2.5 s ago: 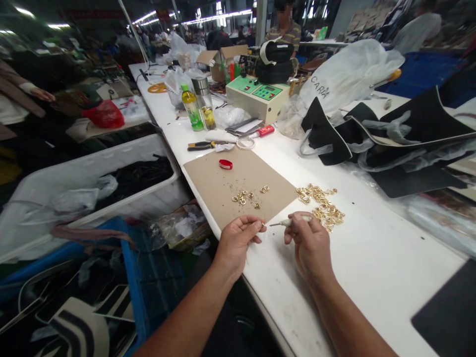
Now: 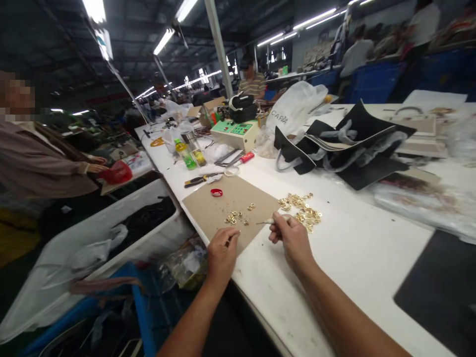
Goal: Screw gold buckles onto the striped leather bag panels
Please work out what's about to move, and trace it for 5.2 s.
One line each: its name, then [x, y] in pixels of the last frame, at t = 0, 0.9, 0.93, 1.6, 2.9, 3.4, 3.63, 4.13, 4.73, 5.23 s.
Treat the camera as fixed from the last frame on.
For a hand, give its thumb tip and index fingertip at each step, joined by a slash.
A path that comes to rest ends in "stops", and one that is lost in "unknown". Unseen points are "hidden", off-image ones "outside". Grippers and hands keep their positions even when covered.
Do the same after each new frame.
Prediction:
small white-handled screwdriver: [274, 222] [297, 207] [293, 208] [270, 229] [271, 234] [282, 222] [303, 207] [315, 201] [310, 207] [269, 226]
small gold buckle: hidden [280, 233] [276, 233] [256, 238] [259, 242] [271, 250] [258, 238] hidden hidden hidden
left hand: [238, 233]/[243, 233] [279, 232]/[282, 238] [274, 232]/[278, 238] [256, 240]/[258, 241] [262, 245]/[263, 248] [269, 251]/[272, 252] [257, 240]/[258, 238] [293, 234]/[294, 224] [305, 245]/[301, 241] [260, 241]/[255, 239]
right hand: [276, 212]/[275, 224] [298, 201]/[297, 207] [295, 202]/[294, 208] [272, 222]/[274, 227] [270, 225]/[271, 234] [282, 208]/[279, 220] [310, 196]/[303, 204] [321, 192]/[314, 199] [312, 201]/[311, 204] [274, 216]/[271, 221]

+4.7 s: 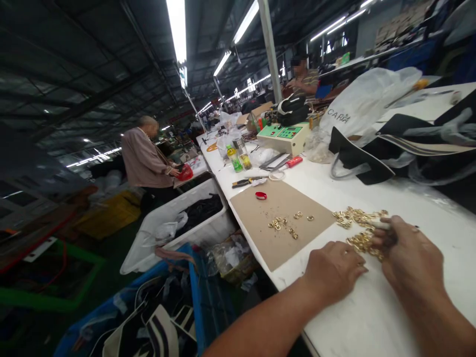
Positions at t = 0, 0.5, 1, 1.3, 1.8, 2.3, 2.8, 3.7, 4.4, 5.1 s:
small white-handled screwdriver: [381, 225] [320, 237] [317, 237] [315, 238] [312, 240] [314, 247] [315, 248] [389, 220] [343, 222] [265, 193]
small gold buckle: hidden [301, 248] [297, 246] [297, 246] [297, 246] [300, 255] [301, 258] hidden hidden hidden
small gold buckle: hidden hidden hidden hidden hidden hidden hidden [360, 260] [332, 263] [327, 275]
left hand: [370, 270]/[363, 264] [308, 251]/[302, 248] [298, 245]/[299, 242] [297, 245]/[297, 242] [298, 246]/[298, 243] [302, 255]/[303, 253] [304, 258]/[305, 255] [323, 240]/[318, 229] [333, 267]/[342, 265] [333, 286]/[335, 274]
right hand: [385, 218]/[383, 222] [327, 227]/[322, 232] [323, 228]/[319, 234] [319, 229]/[315, 235] [315, 231]/[312, 238] [312, 236]/[318, 256] [311, 239]/[317, 253] [381, 209]/[376, 211] [343, 221]/[345, 219] [259, 191]/[260, 191]

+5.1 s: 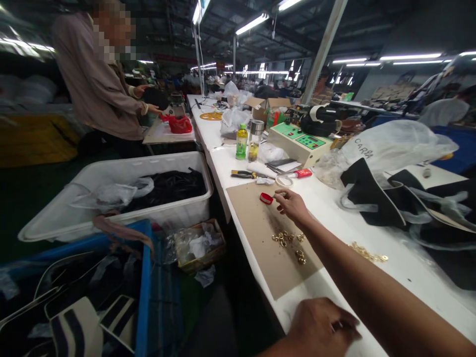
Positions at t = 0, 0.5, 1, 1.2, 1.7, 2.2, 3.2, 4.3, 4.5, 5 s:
small white-handled screwdriver: [281, 199] [278, 201] [281, 199] [292, 197] [392, 293] [389, 312] [382, 309] [436, 313] stops
small gold buckle: [356, 326] [353, 327] [354, 328] [349, 322] [351, 308] [358, 303] [356, 307] hidden hidden hidden
small gold buckle: hidden hidden hidden hidden hidden hidden hidden [377, 285] [377, 283] [361, 284]
left hand: [363, 342]/[362, 325] [357, 337]/[361, 326] [360, 339]/[361, 326] [350, 330]/[357, 323] [358, 308]/[344, 300] [360, 308]/[347, 297] [350, 306]/[347, 301] [377, 290]/[374, 283] [376, 289]/[372, 282] [359, 290]/[360, 288]
right hand: [275, 195]/[274, 194] [275, 196]/[276, 197] [277, 196]/[277, 196] [288, 193]/[288, 195] [405, 289]/[392, 288] [397, 308]/[390, 311] [391, 300]/[387, 311] [450, 308]/[436, 311] [452, 309]/[437, 312] [448, 310]/[437, 315]

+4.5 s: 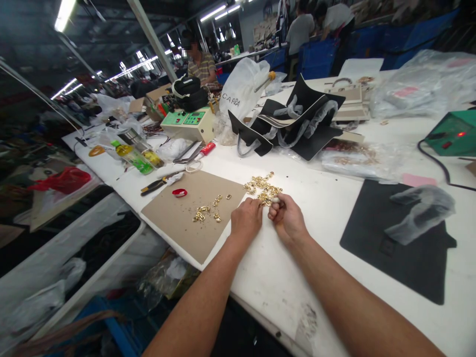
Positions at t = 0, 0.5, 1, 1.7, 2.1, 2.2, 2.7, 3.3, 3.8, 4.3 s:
small white-handled screwdriver: [275, 202] [272, 204] [268, 206] [266, 206] [259, 215] [256, 218] [253, 220] [252, 221] [248, 222] [270, 204]
small gold buckle: [262, 203] [253, 212] [257, 217] [253, 218] [240, 229] [238, 229] [241, 230] [242, 234] [236, 230] [201, 214]
left hand: [260, 208]/[261, 205] [252, 217]/[255, 215] [256, 223]/[257, 213] [253, 220]/[257, 216] [241, 230]/[240, 228] [240, 232]/[238, 230] [241, 234]/[240, 230] [244, 235]/[244, 231] [238, 231]/[237, 227] [205, 216]/[205, 211]
right hand: [277, 193]/[278, 199] [273, 196]/[275, 202] [269, 198]/[271, 204] [268, 199]/[270, 203] [258, 208]/[260, 212] [255, 212]/[257, 216] [253, 215]/[255, 219] [248, 214]/[255, 224] [247, 217]/[248, 222] [272, 198]/[270, 201]

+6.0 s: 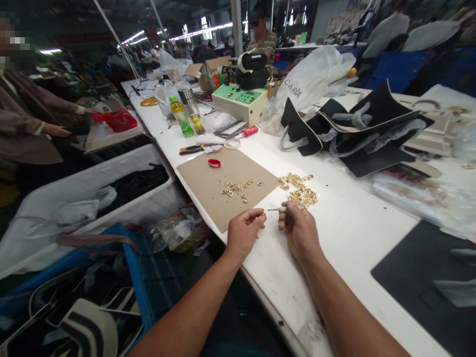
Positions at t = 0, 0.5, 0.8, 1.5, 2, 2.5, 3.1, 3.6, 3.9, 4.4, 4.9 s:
right hand: [288, 202]/[284, 206] [285, 204]/[282, 208] [284, 204]/[282, 208] [284, 206]/[282, 212] [283, 206]/[280, 211] [280, 208]/[276, 208] [277, 211]/[274, 209] [277, 211]/[275, 210] [281, 208]/[277, 210] stops

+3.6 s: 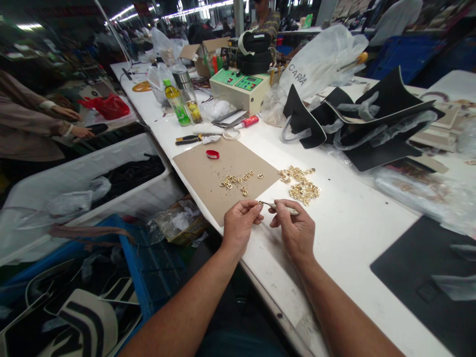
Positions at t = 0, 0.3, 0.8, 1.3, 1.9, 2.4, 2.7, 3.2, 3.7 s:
small white-handled screwdriver: [277, 206] [281, 207] [280, 206] [280, 206] [305, 196] [309, 193] [307, 195] [249, 159] [211, 153]
small gold buckle: [260, 203] [261, 204] [262, 205] [261, 209] [239, 183] hidden hidden hidden hidden
small gold buckle: hidden hidden hidden hidden hidden [286, 175] [286, 181] [259, 217] [268, 227]
left hand: [263, 205]/[258, 205] [264, 206]/[259, 206] [264, 208]/[260, 206] [261, 210]/[259, 208] [241, 185]/[243, 183] [284, 180]/[286, 179] [288, 182]/[287, 184] [259, 220]/[267, 216] [269, 231]/[274, 225]
right hand: [279, 205]/[276, 204] [282, 202]/[278, 204] [282, 202]/[278, 205] [280, 199]/[275, 205] [313, 187]/[301, 193] [317, 185]/[307, 190] [314, 188]/[308, 191] [246, 154]/[250, 159] [206, 151]/[209, 152]

